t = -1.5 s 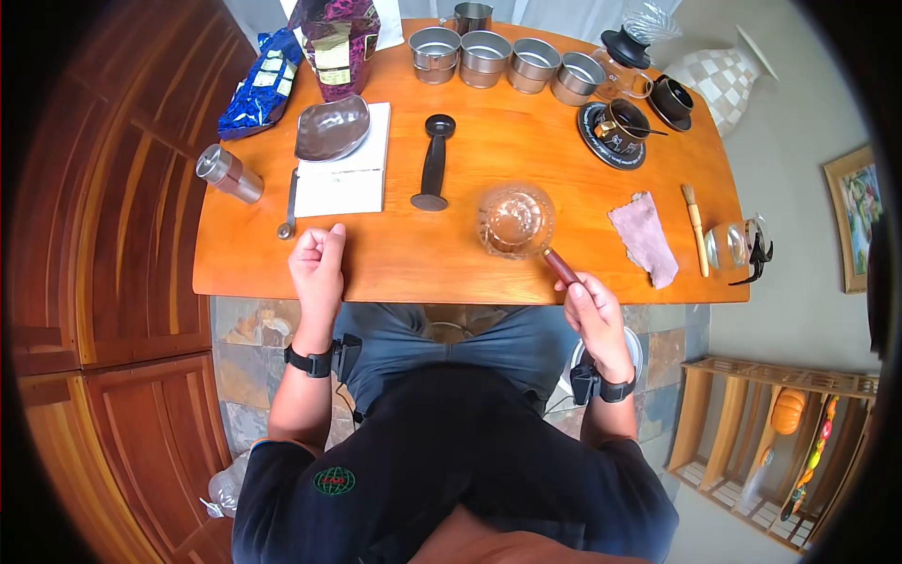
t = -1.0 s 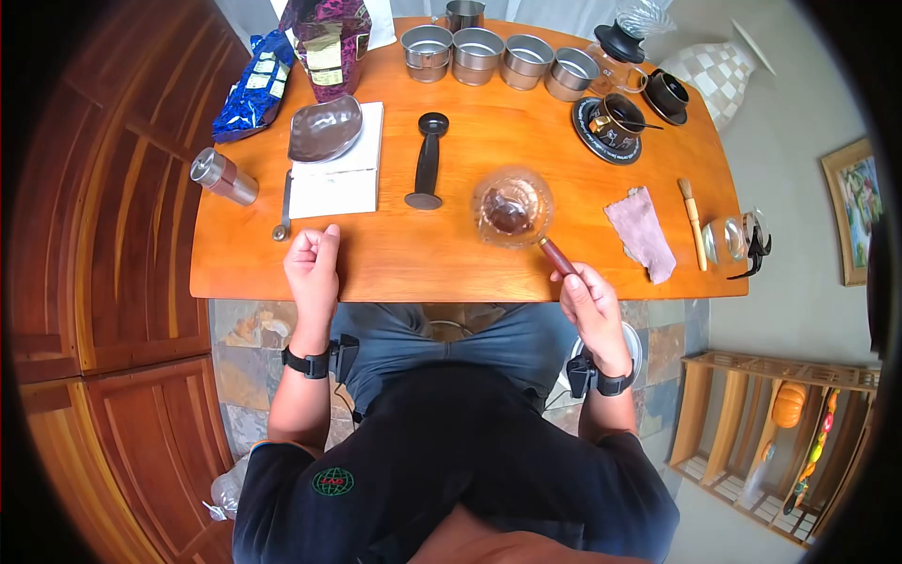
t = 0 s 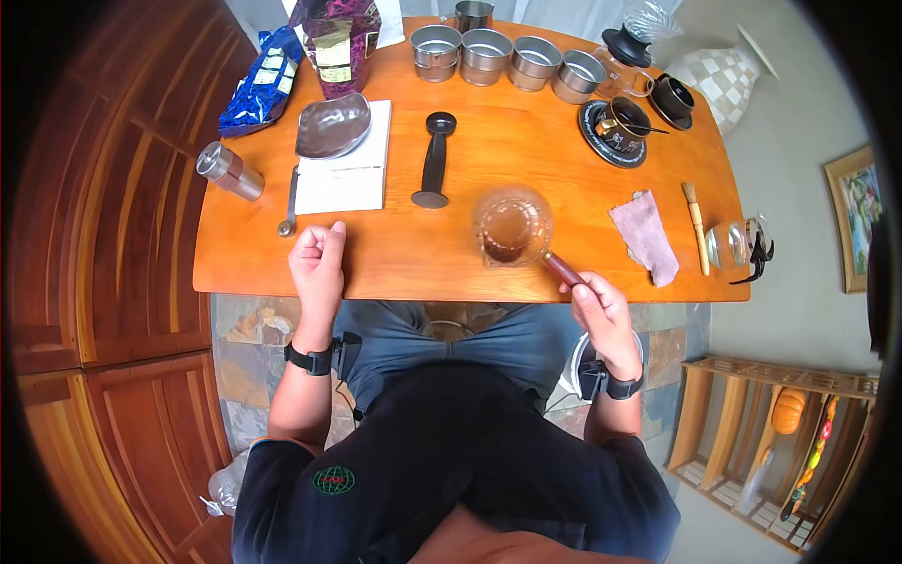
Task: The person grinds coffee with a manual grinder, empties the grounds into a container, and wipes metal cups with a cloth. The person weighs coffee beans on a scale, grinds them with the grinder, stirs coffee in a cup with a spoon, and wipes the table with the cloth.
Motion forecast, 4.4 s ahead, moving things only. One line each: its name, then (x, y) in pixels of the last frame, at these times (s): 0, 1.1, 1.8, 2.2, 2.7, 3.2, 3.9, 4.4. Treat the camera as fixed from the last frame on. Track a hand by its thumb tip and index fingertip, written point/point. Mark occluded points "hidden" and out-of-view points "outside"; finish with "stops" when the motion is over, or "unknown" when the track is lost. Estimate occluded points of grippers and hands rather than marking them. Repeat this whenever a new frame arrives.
glass coffee server with wooden handle: (514, 227) (502, 232) (512, 224) (515, 226) (533, 226) (561, 213) (524, 230) (523, 205)
right hand: (577, 287)/(562, 288) (574, 276)/(556, 279) (586, 269)/(569, 274) (591, 271)/(573, 274) (597, 270)/(581, 276) (619, 262)/(602, 271) (595, 266)/(580, 276) (594, 251)/(575, 262)

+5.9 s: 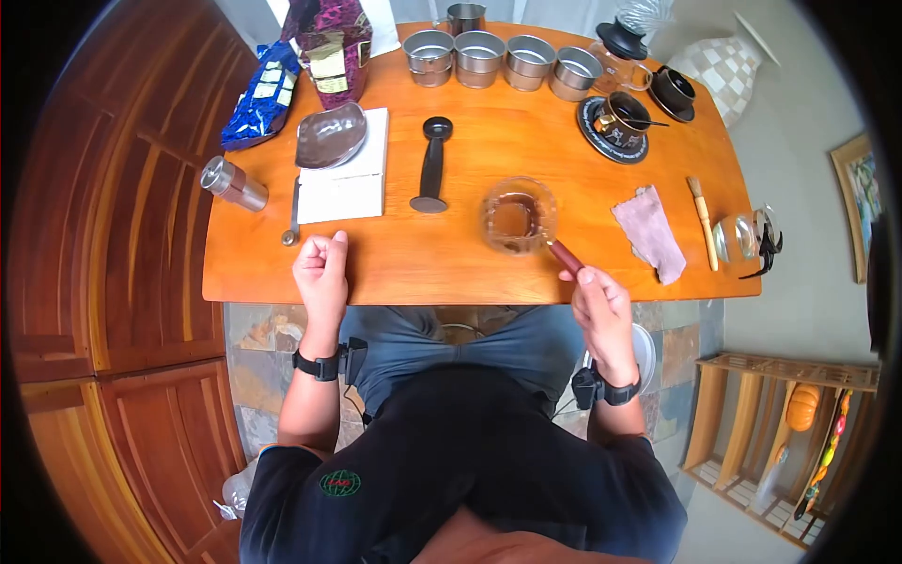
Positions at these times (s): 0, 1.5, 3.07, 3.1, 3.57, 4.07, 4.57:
glass coffee server with wooden handle: (520, 216) (525, 219) (534, 207) (537, 202) (542, 214) (530, 204) (519, 226)
right hand: (585, 268)/(562, 273) (587, 284)/(571, 277) (590, 274)/(575, 263) (590, 271)/(573, 260) (605, 268)/(581, 268) (599, 260)/(579, 263) (591, 268)/(571, 273)

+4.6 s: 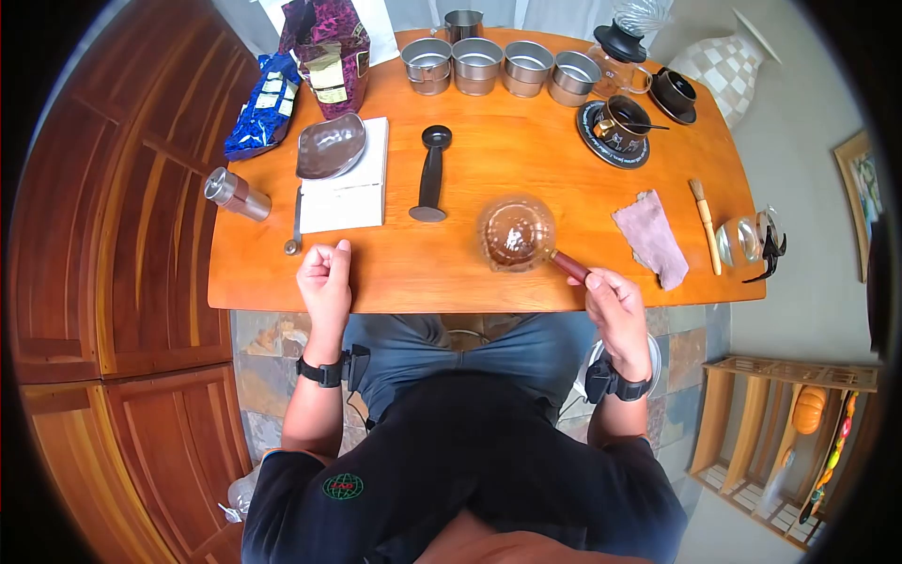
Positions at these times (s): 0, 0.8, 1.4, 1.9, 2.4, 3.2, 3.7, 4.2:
glass coffee server with wooden handle: (517, 234) (666, 134) (674, 113) (659, 97) (647, 96) (645, 84) (639, 87) (656, 92)
right hand: (589, 276)/(570, 281) (718, 195)/(698, 195) (717, 173)/(705, 171) (693, 151)/(697, 146) (683, 151)/(690, 143) (680, 149)/(688, 136) (673, 149)/(681, 137) (685, 144)/(687, 141)

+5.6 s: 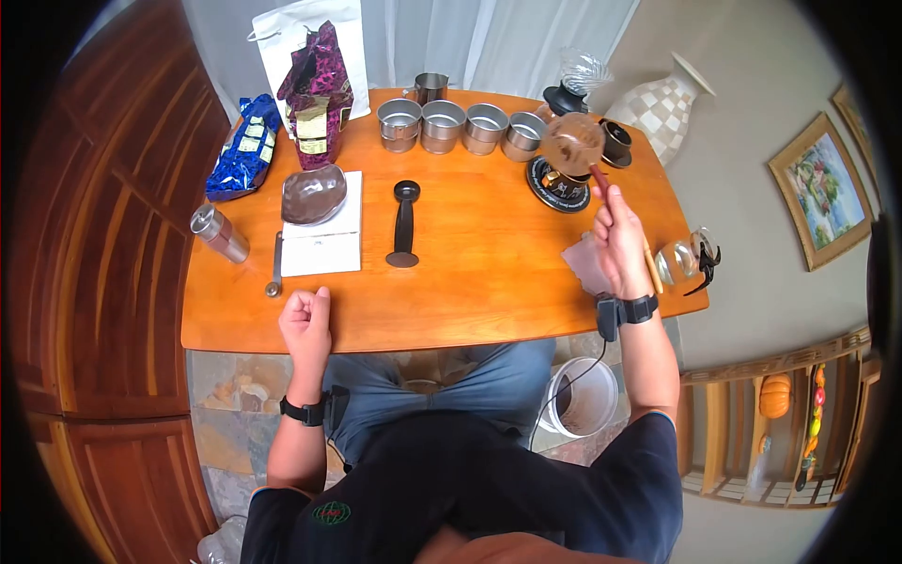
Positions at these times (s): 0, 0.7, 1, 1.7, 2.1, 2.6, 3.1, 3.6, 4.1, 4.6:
glass coffee server with wooden handle: (574, 145) (469, 174) (465, 175) stops
right hand: (615, 187)/(593, 190) (498, 204)/(482, 213) (493, 206)/(476, 216) (609, 167)/(611, 173) (595, 170)/(602, 187) (603, 159)/(605, 161) (597, 173)/(605, 175) (589, 155)/(591, 154) (593, 165)/(597, 164) (599, 160)/(601, 160)

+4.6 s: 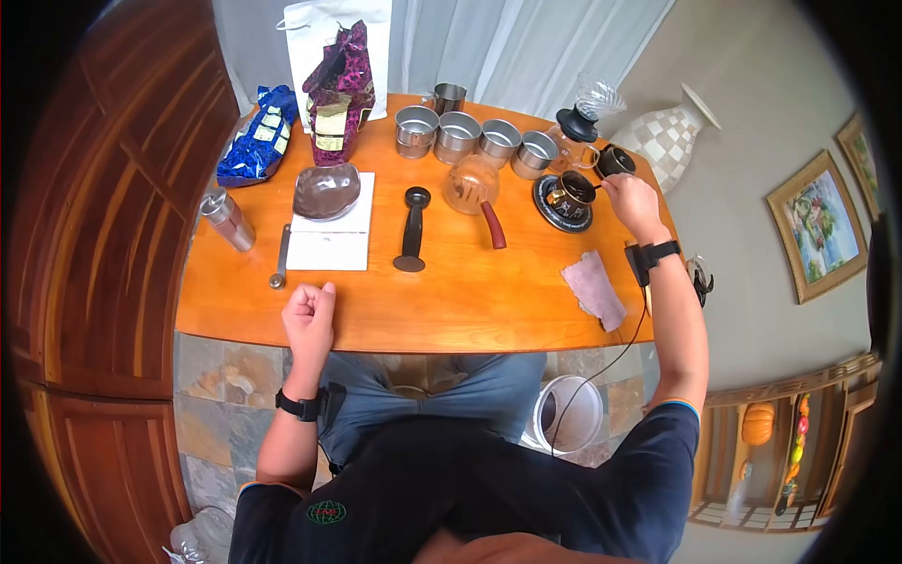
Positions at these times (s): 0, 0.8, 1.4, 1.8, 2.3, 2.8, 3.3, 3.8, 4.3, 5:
right hand: (606, 185)/(607, 184) (602, 176)/(603, 175) (605, 172)/(608, 167) (597, 161)/(600, 156) (585, 167)/(576, 151) (581, 168)/(577, 157) (599, 165)/(602, 162) (591, 172)/(593, 171) (607, 184)/(610, 184) (604, 179)/(607, 182)

